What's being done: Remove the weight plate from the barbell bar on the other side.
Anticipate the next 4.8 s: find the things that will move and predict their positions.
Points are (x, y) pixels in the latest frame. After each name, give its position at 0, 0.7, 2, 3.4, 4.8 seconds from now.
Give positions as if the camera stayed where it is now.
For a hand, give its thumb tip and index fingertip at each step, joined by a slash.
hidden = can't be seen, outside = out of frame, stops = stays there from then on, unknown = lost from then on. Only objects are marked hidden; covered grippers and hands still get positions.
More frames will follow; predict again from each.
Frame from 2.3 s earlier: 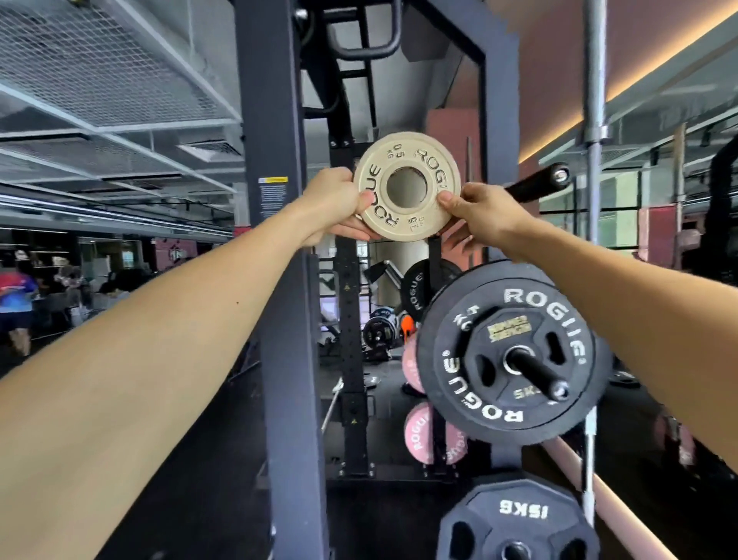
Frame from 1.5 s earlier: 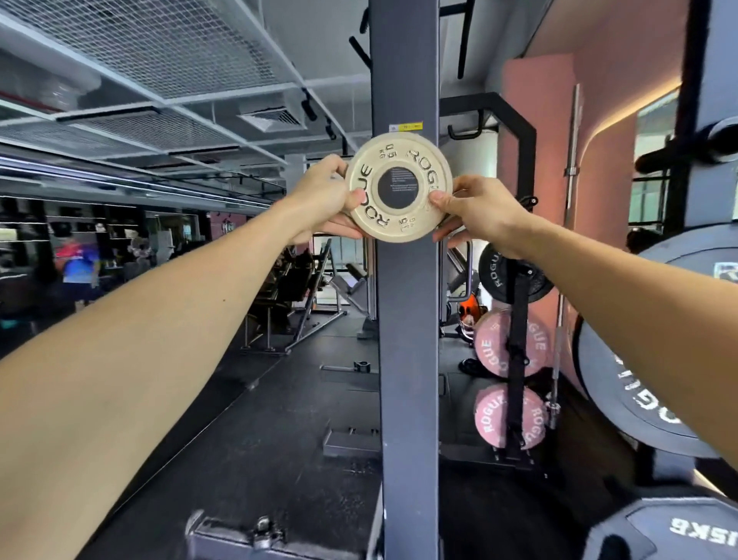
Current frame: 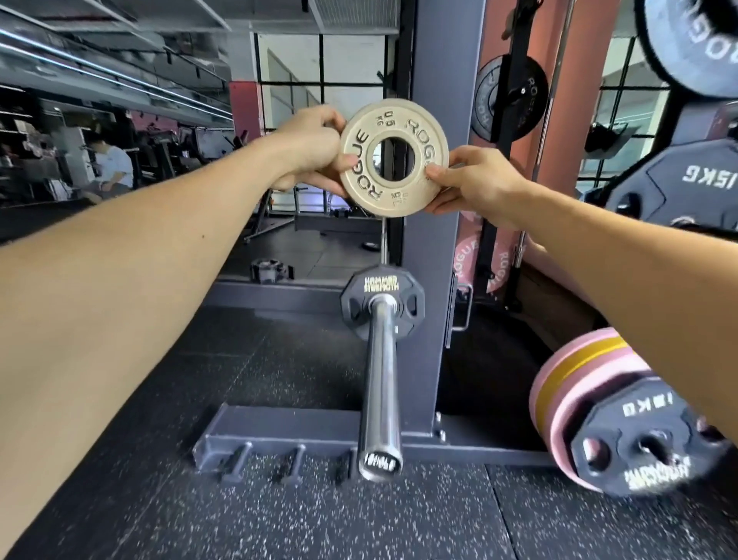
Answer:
small cream Rogue 0.5 kg plate: (393, 158) (378, 391) (380, 458) (383, 329) (376, 312)
left hand: (345, 166)/(351, 145) (320, 399)/(320, 382) (337, 459)/(336, 435) (361, 331)/(349, 333) (256, 282)/(239, 270)
right hand: (426, 172)/(431, 177) (420, 402)/(431, 406) (418, 464)/(428, 462) (403, 328)/(420, 331) (286, 270)/(301, 272)

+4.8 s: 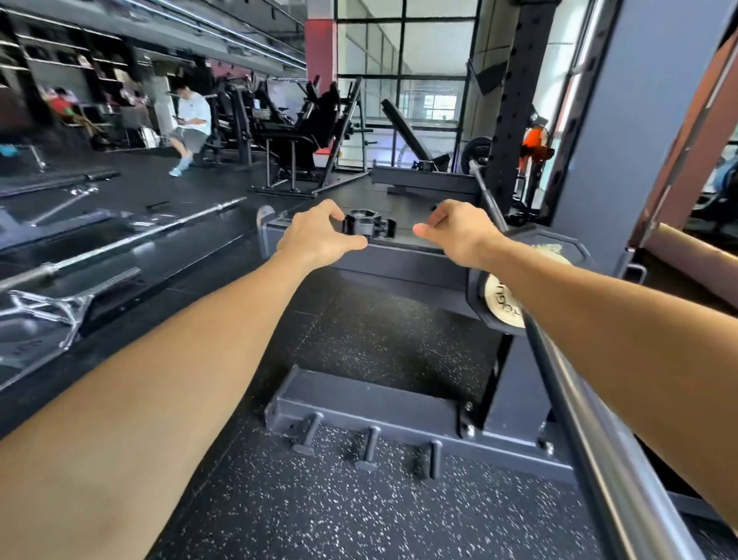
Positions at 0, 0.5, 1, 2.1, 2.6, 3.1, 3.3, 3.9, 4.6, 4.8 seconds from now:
black barbell collar clamp: (366, 223) (367, 220) (371, 224) (495, 342) outside outside outside (591, 390) (541, 296) (539, 294)
left hand: (368, 237)/(344, 219) (373, 221)/(360, 210) (358, 225)/(357, 224) (466, 309)/(467, 329) (704, 501)/outside outside (642, 555)/(538, 465) (540, 354)/(524, 369) (508, 268)/(512, 290) (510, 266)/(510, 290)
right hand: (411, 224)/(427, 228) (391, 215)/(397, 208) (390, 225)/(390, 223) (575, 328)/(575, 327) outside outside outside (631, 397)/(631, 434) (576, 296)/(576, 310) (572, 292)/(575, 303)

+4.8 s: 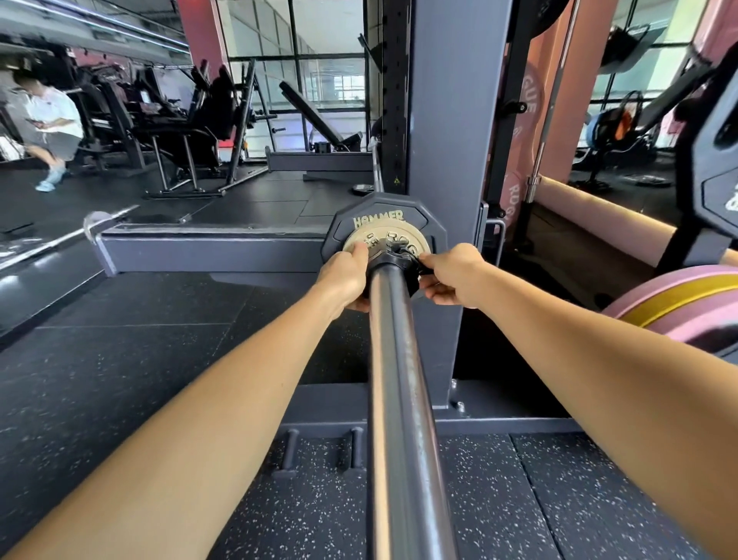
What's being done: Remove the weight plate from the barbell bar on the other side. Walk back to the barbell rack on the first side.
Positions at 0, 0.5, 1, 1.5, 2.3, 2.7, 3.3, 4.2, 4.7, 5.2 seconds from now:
left hand: (357, 241)/(367, 266) (372, 239)/(382, 260) (374, 236)/(383, 252) (389, 224)/(398, 255) (368, 229)/(362, 259) (366, 247)/(367, 243) (246, 440)/(235, 381) unknown
right hand: (423, 259)/(423, 270) (417, 223)/(416, 239) (395, 221)/(395, 240) (417, 283)/(411, 288) (430, 277)/(410, 277) (426, 279)/(412, 281) (402, 365)/(406, 356) outside outside outside

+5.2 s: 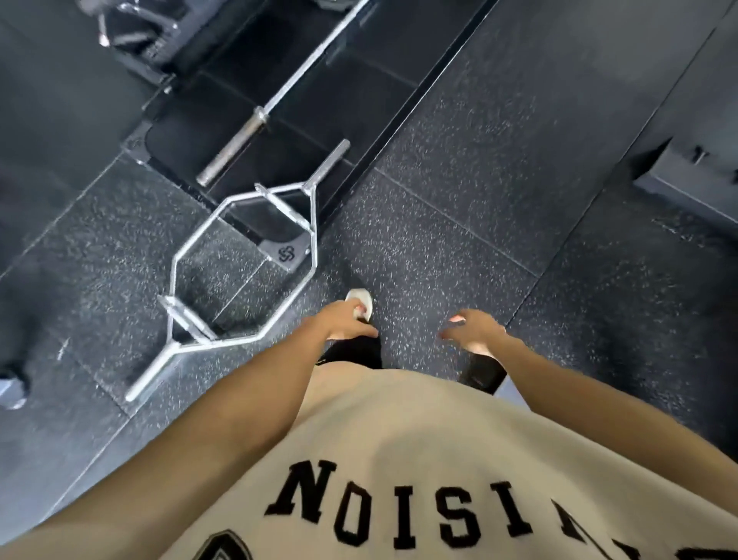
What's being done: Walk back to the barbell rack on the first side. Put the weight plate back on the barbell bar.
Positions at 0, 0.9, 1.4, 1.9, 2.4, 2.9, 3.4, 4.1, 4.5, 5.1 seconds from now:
left hand: (378, 334)/(363, 313) outside outside outside outside outside outside outside outside outside
right hand: (435, 332)/(448, 322) (537, 24)/(545, 40) outside outside outside outside outside outside outside outside

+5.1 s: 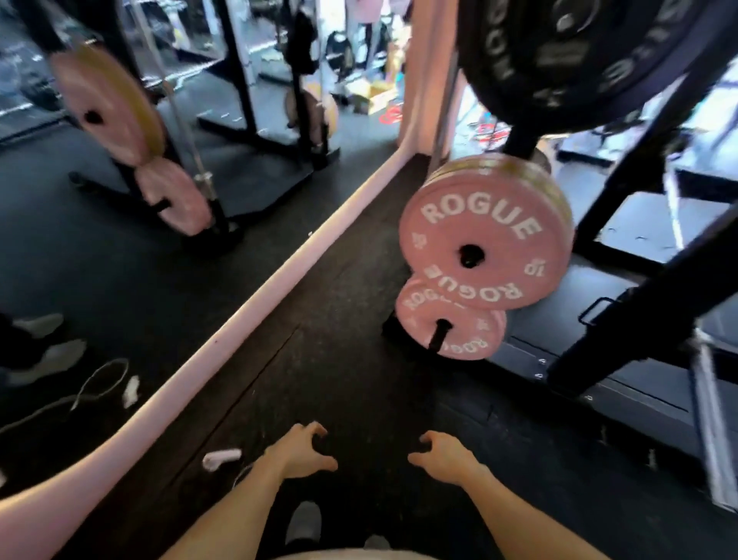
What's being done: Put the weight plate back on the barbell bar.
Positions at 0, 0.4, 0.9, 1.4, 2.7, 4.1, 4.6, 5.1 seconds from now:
black Hammer Strength 2.5 kg plate: (570, 25) (570, 25) (570, 25) (570, 25) (575, 21) (562, 39) (572, 29) (676, 84)
left hand: (339, 458)/(328, 429) (384, 327)/(380, 305) (464, 162)/(460, 133) (533, 10)/outside outside (512, 0)/outside outside (600, 24)/(597, 5)
right hand: (409, 452)/(422, 434) (429, 353)/(449, 347) (533, 174)/(554, 166) (631, 2)/outside outside (648, 1)/outside outside outside

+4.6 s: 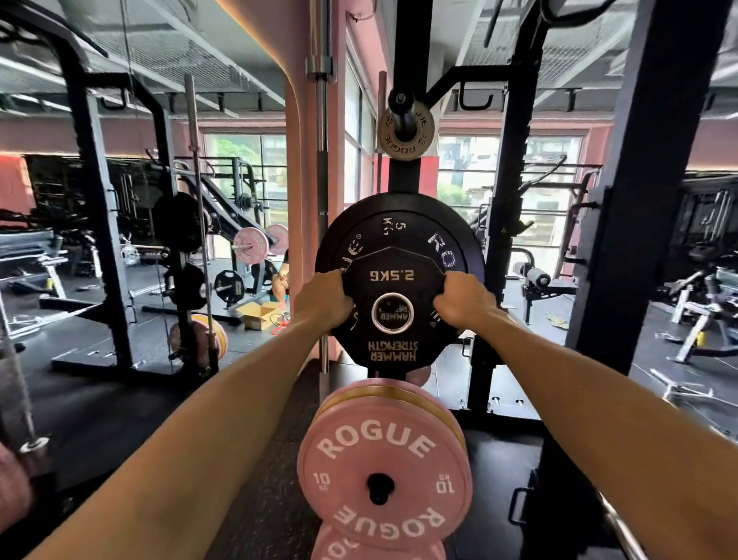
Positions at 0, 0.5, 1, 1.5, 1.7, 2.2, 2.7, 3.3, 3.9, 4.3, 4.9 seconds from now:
black Hammer Strength 2.5 kg plate: (393, 313) (474, 367) (692, 395) outside outside outside outside outside outside outside outside
left hand: (342, 299)/(342, 287) (403, 344)/(397, 329) (634, 370)/(608, 348) outside outside outside outside outside outside outside outside
right hand: (447, 298)/(444, 293) (552, 359)/(552, 354) outside outside outside outside outside outside outside outside outside

